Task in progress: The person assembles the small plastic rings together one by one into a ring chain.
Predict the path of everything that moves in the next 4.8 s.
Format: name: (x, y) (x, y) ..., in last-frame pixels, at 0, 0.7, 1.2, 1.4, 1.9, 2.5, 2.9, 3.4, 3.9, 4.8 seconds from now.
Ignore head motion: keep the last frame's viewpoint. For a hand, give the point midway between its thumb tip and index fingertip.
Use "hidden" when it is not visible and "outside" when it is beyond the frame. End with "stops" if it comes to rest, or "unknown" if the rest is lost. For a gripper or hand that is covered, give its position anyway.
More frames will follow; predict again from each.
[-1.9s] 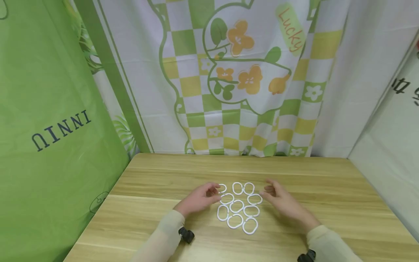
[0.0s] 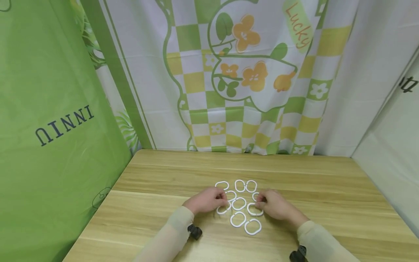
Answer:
white plastic ring: (224, 207) (227, 202) (231, 197) (232, 195) (235, 196) (234, 194) (233, 190) (230, 186) (232, 205) (231, 200)
white plastic ring: (255, 209) (254, 199) (250, 192) (248, 192) (245, 193) (243, 194) (241, 194) (241, 194) (239, 199) (236, 197)
left hand: (229, 202) (232, 195) (235, 189) (235, 188) (237, 189) (237, 188) (233, 185) (230, 183) (235, 197) (233, 196)
right hand: (259, 203) (259, 194) (257, 190) (255, 191) (253, 191) (251, 193) (248, 198) (246, 199) (248, 197) (256, 193)

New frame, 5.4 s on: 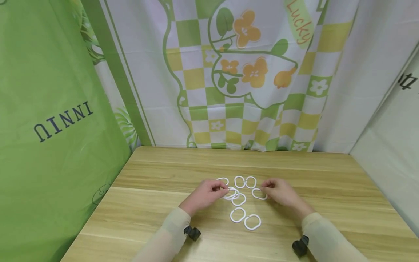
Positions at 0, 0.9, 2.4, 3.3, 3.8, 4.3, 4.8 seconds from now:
white plastic ring: (233, 192) (236, 195) (239, 196) (243, 198) (243, 198) (242, 196) (237, 194)
white plastic ring: (259, 194) (259, 200) (251, 194) (247, 195) (246, 197) (245, 189) (241, 187)
left hand: (231, 190) (232, 193) (237, 195) (242, 196) (241, 196) (239, 196) (236, 195)
right hand: (263, 188) (257, 193) (254, 187) (250, 188) (249, 191) (251, 185) (248, 188)

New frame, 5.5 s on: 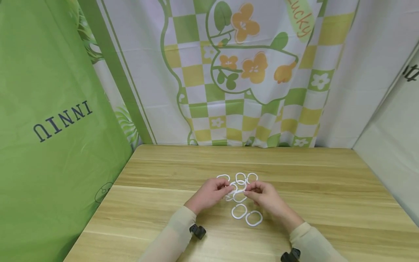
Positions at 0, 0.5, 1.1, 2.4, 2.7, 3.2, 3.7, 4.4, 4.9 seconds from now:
white plastic ring: (228, 196) (229, 197) (229, 198) (229, 201) (229, 204) (232, 207) (232, 208) (229, 204) (218, 213)
white plastic ring: (232, 188) (232, 189) (233, 189) (232, 191) (233, 196) hidden hidden hidden (228, 205)
white plastic ring: (239, 186) (240, 186) (240, 187) (239, 190) (240, 193) (241, 196) (241, 202) (239, 196) (232, 198)
white plastic ring: (254, 218) (254, 218) (254, 219) (254, 199) (252, 198) (247, 199) (243, 204) (246, 193) (242, 194)
left hand: (235, 189) (235, 189) (235, 190) (234, 192) (236, 194) (239, 197) (239, 197) (234, 195) (226, 198)
right hand: (247, 191) (257, 207) (258, 213) (258, 192) (256, 192) (251, 193) (249, 197) (253, 187) (249, 188)

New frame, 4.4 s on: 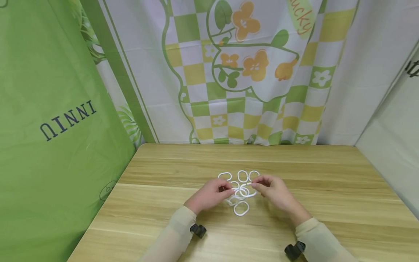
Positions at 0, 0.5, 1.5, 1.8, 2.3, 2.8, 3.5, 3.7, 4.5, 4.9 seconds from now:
white plastic ring: (230, 201) (217, 209) stops
white plastic ring: hidden (229, 202) (229, 204) (226, 203) (224, 204) stops
white plastic ring: (241, 193) (234, 195) (234, 197) (231, 200) (228, 203) stops
white plastic ring: (247, 190) (244, 191) (236, 191) (232, 188) (230, 191) (229, 192) (230, 193) (230, 193) (235, 195) (237, 196)
white plastic ring: (242, 208) (242, 208) (242, 208) (242, 208) (242, 208) (240, 209) (245, 208) (247, 204) (244, 199) (243, 200)
left hand: (236, 192) (228, 195) (231, 189) (229, 187) (227, 187) (228, 187) (229, 188) (229, 188) (235, 193) (236, 194)
right hand: (254, 184) (250, 185) (245, 187) (257, 180) (251, 191) (246, 203) (248, 200) (251, 197) (248, 191) (247, 193)

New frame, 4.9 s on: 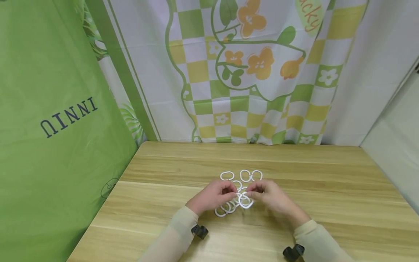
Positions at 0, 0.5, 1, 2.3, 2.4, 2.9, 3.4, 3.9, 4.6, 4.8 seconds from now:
white plastic ring: (240, 196) (240, 196) (241, 196) (228, 195) (228, 196) hidden hidden hidden hidden hidden
white plastic ring: (246, 200) (245, 200) (245, 196) (239, 193) stops

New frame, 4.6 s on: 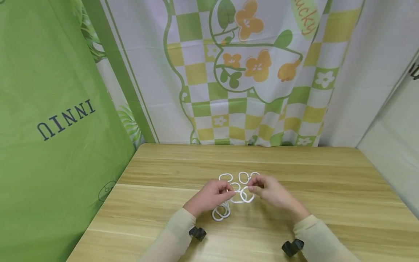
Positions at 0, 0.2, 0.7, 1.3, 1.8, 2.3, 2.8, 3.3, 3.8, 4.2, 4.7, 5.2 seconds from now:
white plastic ring: (238, 196) (238, 197) (239, 198) (239, 198) (239, 198) (236, 196) (230, 196) (226, 193) stops
white plastic ring: (247, 194) (245, 195) (243, 198) (242, 198) (241, 201) (245, 193) (240, 195) (239, 193) stops
right hand: (250, 187) (249, 189) (246, 191) (246, 192) (246, 193) (250, 185) (247, 189) (247, 190) (244, 192) (252, 180) (257, 171) (255, 172)

